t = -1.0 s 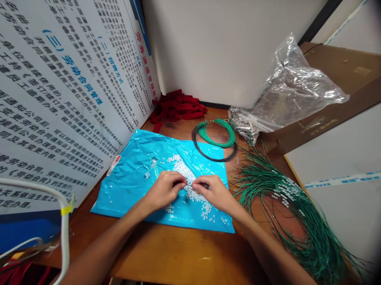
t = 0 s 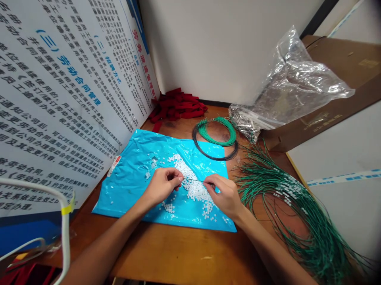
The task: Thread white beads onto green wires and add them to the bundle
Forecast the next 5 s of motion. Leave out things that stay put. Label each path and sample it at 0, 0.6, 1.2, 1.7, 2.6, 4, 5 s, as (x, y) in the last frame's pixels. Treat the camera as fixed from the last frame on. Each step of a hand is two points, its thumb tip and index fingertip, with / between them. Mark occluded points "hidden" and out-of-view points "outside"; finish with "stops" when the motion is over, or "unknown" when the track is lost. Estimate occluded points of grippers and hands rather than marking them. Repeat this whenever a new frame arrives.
thin green wire: (193, 180) (198, 179) (209, 177) (196, 182) (195, 183) (194, 187) (192, 193)
left hand: (185, 178)/(183, 182) (184, 178)/(182, 182) (181, 174)/(180, 178) (186, 180)/(188, 185) (189, 184)/(191, 188) (193, 191)/(192, 190) (188, 195)/(190, 198)
right hand: (206, 183)/(203, 185) (218, 183)/(215, 185) (306, 199)/(308, 203) (207, 184)/(202, 182) (200, 182)/(199, 186) (197, 188)/(195, 191) (197, 195)/(195, 198)

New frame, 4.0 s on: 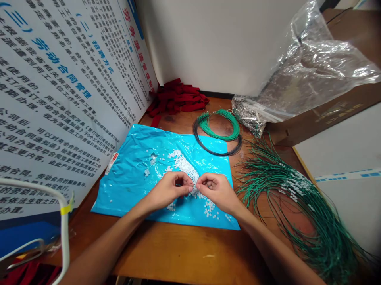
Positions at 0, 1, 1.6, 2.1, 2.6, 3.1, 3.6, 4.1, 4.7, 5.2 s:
left hand: (194, 189)/(193, 189) (189, 193)/(191, 196) (193, 189)/(191, 190) (193, 189)/(192, 190) (194, 187)/(192, 191) stops
right hand: (198, 186)/(197, 188) (198, 193)/(196, 196) (199, 190)/(198, 193) (199, 190)/(198, 193) (199, 190)/(198, 193) (196, 189)/(195, 192) (197, 190)/(196, 192) (198, 193)/(196, 196) (199, 193)/(196, 196) (197, 190)/(195, 191)

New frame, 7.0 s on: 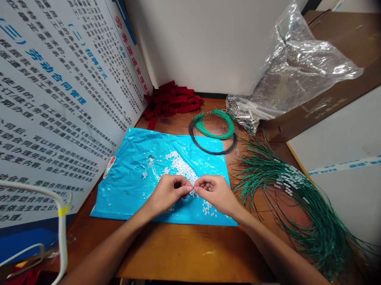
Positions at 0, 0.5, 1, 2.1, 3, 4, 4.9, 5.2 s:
thin green wire: (193, 188) (194, 188) (194, 188) (198, 186) (202, 184) (200, 188) stops
left hand: (192, 188)/(191, 193) (192, 188)/(192, 194) (193, 188)/(192, 193) (193, 189)/(194, 190) (193, 185)/(196, 188) (198, 188)/(197, 188) stops
right hand: (196, 189)/(193, 191) (196, 190)/(193, 193) (195, 189)/(192, 190) (199, 189)/(199, 190) (203, 186)/(203, 187) (201, 191)/(201, 192) stops

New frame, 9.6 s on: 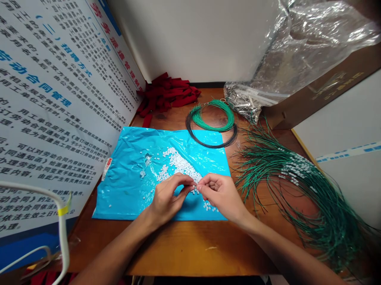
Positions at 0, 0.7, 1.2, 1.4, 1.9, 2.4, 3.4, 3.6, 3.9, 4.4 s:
small white bead: (195, 185) (194, 186) (194, 186) (193, 184) (192, 185) (186, 181) (193, 186) (193, 186) (193, 187) (194, 190)
left hand: (191, 189)/(193, 185) (193, 189)/(191, 181) (193, 189)/(191, 180) (193, 187)/(190, 179) (194, 186)/(190, 178) (188, 180)/(185, 176) (194, 185)/(189, 177) (195, 187)/(190, 176) (196, 187)/(189, 177) (197, 190)/(187, 185)
right hand: (197, 187)/(200, 191) (196, 186)/(198, 190) (195, 187)/(198, 191) (196, 185)/(198, 189) (194, 188)/(196, 185) (206, 187)/(205, 189) (196, 187)/(196, 189) (197, 186)/(197, 189) (197, 188)/(197, 190) (197, 192)/(197, 195)

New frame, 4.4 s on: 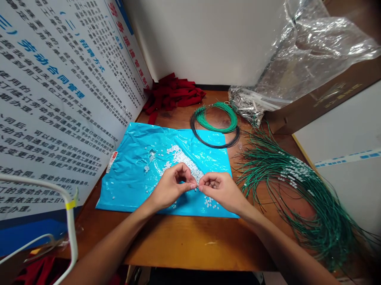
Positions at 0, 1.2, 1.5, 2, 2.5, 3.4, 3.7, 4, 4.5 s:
left hand: (200, 185)/(191, 180) (196, 181)/(196, 183) (199, 184)/(199, 182) (200, 187)/(199, 185) (201, 187)/(198, 185) (201, 186)/(197, 180) (200, 185)/(198, 177) (199, 183)/(197, 179) (200, 185)/(198, 182)

